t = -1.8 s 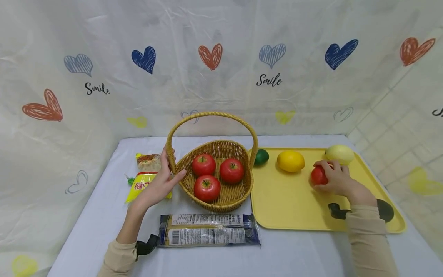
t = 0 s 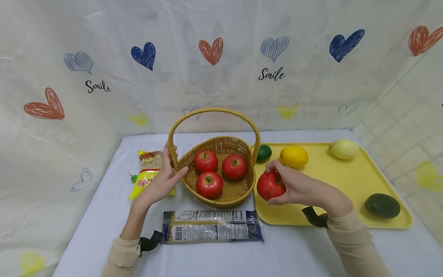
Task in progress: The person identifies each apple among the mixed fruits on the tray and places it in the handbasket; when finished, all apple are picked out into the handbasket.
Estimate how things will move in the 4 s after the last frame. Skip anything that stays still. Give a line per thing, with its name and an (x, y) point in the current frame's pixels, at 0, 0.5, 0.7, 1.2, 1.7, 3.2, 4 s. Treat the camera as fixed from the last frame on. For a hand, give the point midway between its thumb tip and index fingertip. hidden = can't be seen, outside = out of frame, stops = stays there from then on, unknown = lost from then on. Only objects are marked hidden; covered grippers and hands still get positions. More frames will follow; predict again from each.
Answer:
red apple: (270, 186) (264, 188) (260, 187) (242, 179) (235, 180) (233, 184) (232, 186)
right hand: (273, 189) (266, 192) (262, 191) (245, 182) (236, 180) (233, 184) (237, 185)

